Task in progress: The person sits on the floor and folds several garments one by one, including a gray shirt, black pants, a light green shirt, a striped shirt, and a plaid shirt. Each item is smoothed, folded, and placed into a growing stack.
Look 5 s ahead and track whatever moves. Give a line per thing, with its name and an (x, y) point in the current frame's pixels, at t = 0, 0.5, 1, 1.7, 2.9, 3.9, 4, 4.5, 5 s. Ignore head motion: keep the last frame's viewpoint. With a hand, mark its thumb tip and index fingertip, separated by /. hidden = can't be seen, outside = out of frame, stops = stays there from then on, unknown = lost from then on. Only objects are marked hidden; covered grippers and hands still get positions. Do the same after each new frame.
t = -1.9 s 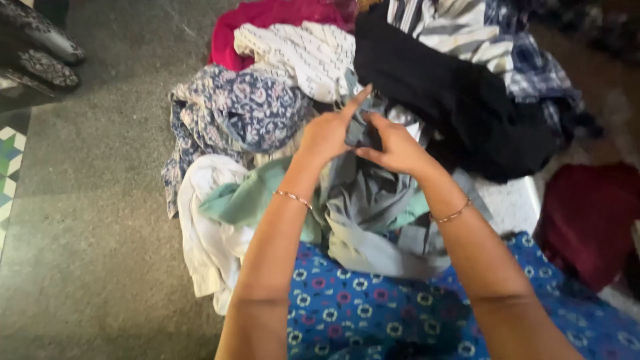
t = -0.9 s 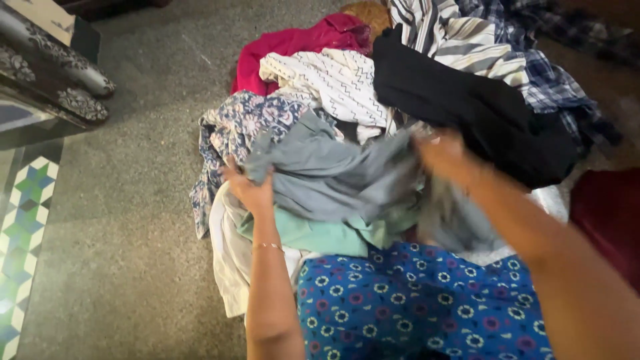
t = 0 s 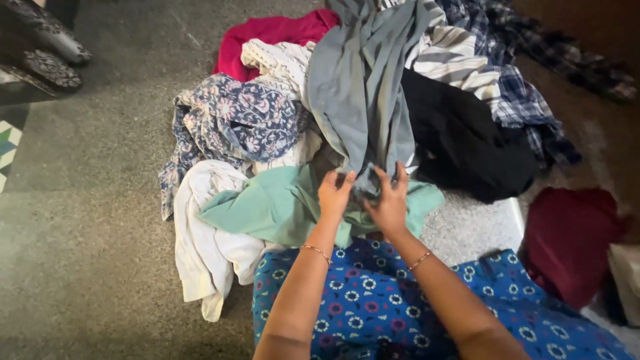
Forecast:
gray pants: (362, 95) (384, 127) (412, 187) (408, 179) (420, 189) (455, 191) (449, 182) (461, 168) (443, 174)
left hand: (354, 172)/(344, 174) (316, 165)/(302, 146) (330, 255)/(324, 237) (336, 223)/(306, 209) (369, 237)/(372, 230) (429, 235)/(431, 204) (453, 248)/(457, 212) (424, 184)/(439, 169) (441, 142)/(445, 142)
right hand: (364, 199)/(380, 167) (496, 165)/(485, 161) (519, 257)/(512, 252) (510, 240)/(499, 223) (466, 252)/(476, 253) (508, 228)/(520, 211) (479, 225)/(494, 209) (463, 242)/(469, 215) (439, 279)/(420, 262)

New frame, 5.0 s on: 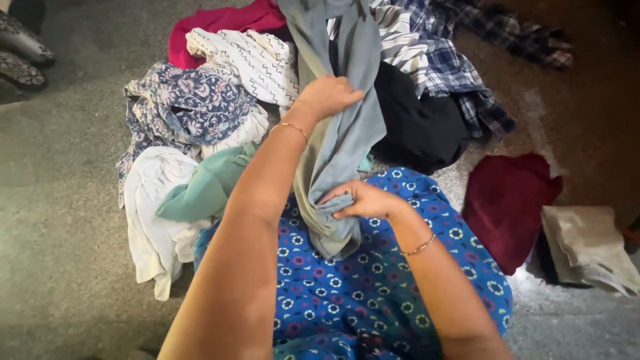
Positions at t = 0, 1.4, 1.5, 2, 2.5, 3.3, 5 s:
gray pants: (340, 125) (318, 148) (312, 132) (279, 110) (268, 99) (265, 103) (281, 132)
left hand: (345, 98)/(350, 98) (278, 144)/(286, 135) (253, 123)/(261, 113) (199, 188)/(200, 182) (203, 115)/(209, 110) (217, 136)/(219, 148) (191, 1)/outside
right hand: (335, 220)/(319, 206) (456, 151)/(451, 142) (446, 138)/(445, 132) (407, 44)/(409, 22) unknown

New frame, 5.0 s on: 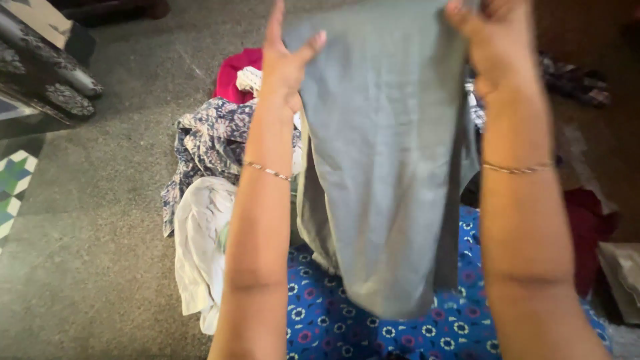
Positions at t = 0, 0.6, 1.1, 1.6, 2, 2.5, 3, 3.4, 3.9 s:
gray pants: (385, 155) (367, 121) (353, 114) (354, 122) (346, 106) (353, 126) (396, 181) (400, 186) (375, 166)
left hand: (323, 37)/(286, 4) (356, 74)/(334, 46) (347, 77)/(327, 56) (350, 81)/(335, 62) (357, 89)/(344, 58) (407, 203)/(414, 181) (345, 203)/(343, 197) (373, 191)/(373, 171) (373, 191)/(371, 157)

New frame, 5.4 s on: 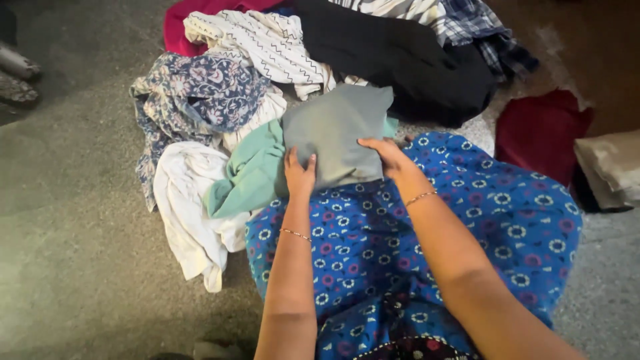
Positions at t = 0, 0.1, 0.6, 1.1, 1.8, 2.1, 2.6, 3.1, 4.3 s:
gray pants: (337, 135) (342, 136) (529, 129) outside outside (630, 288) stops
black pants: (405, 58) (405, 58) (405, 58) (405, 58) (405, 58) (405, 58) (405, 58) (440, 70) (347, 147)
left hand: (315, 158)/(294, 147) (316, 160)/(296, 150) (425, 138)/(411, 114) (483, 137)/(468, 109) (449, 143)/(426, 120) (456, 142)/(435, 117) (448, 154)/(443, 119) (490, 104)/(503, 88) (340, 199)/(321, 142)
right hand: (363, 142)/(360, 138) (365, 141)/(361, 136) (583, 128)/(561, 105) outside (595, 253)/(606, 233) unknown

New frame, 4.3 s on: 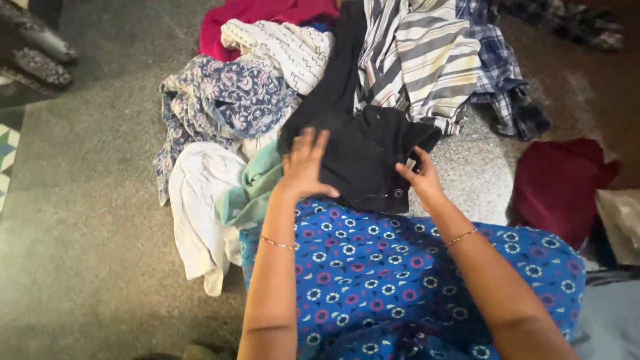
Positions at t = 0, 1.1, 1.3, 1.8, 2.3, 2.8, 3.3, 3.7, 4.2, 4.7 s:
black pants: (350, 145) (374, 126) (425, 159) (416, 172) (401, 177) (400, 173) (405, 243) (384, 203) (370, 185) (397, 194)
left hand: (335, 193)/(324, 134) (565, 85)/(574, 80) (582, 216)/outside (371, 192)/(367, 190) (369, 210)/(367, 203) (327, 162)/(322, 145) (304, 216)/(298, 196) (333, 162)/(330, 154) (350, 116)/(345, 115) (374, 78)/(362, 85)
right hand: (399, 166)/(410, 149) (360, 238)/(358, 232) (360, 251)/(355, 243) (478, 178)/(482, 168) (465, 205)/(474, 202) (500, 142)/(510, 142) (482, 204)/(484, 192) (402, 123)/(409, 112) (365, 95)/(378, 88) (413, 75)/(414, 74)

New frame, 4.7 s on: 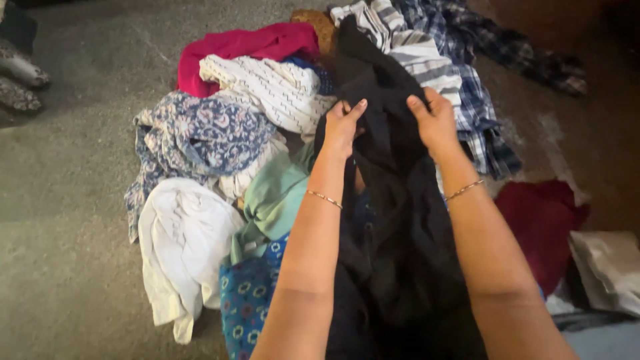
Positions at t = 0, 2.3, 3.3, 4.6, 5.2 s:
black pants: (395, 215) (404, 249) (399, 227) (383, 220) (368, 186)
left hand: (365, 103)/(353, 109) (346, 190)/(329, 187) (367, 174)/(356, 166) (342, 168)/(335, 161) (319, 108)/(317, 96)
right hand: (405, 101)/(405, 100) (395, 151)/(396, 145) (395, 144)/(401, 120) (400, 121)/(413, 116) (426, 48)/(435, 39)

